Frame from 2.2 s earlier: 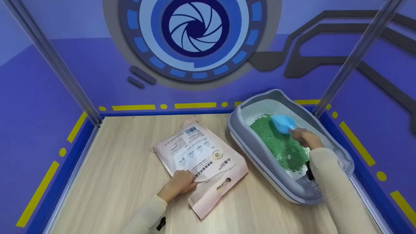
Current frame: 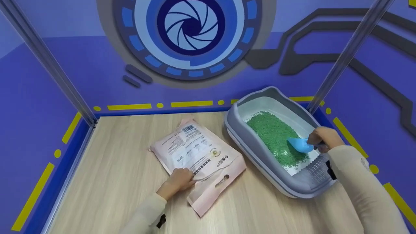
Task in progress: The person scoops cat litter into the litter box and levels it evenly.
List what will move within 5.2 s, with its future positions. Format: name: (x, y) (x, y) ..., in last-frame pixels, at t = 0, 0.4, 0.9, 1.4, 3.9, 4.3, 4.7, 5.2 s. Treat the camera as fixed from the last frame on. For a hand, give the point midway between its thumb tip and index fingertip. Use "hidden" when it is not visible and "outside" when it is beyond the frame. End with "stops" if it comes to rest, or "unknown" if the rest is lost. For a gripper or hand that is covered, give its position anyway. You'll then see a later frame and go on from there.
light blue plastic scoop: (302, 145) (293, 141) (286, 140) (279, 139) (283, 142) (265, 128) (263, 116) (276, 127)

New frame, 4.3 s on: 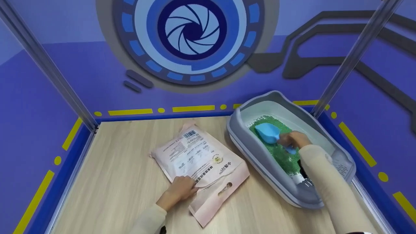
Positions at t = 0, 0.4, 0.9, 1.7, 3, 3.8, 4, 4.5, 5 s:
light blue plastic scoop: (269, 134) (266, 121) (280, 132) (306, 154) (294, 152) (296, 145) (294, 132) (267, 171) (263, 195)
right hand: (281, 147) (275, 133) unknown

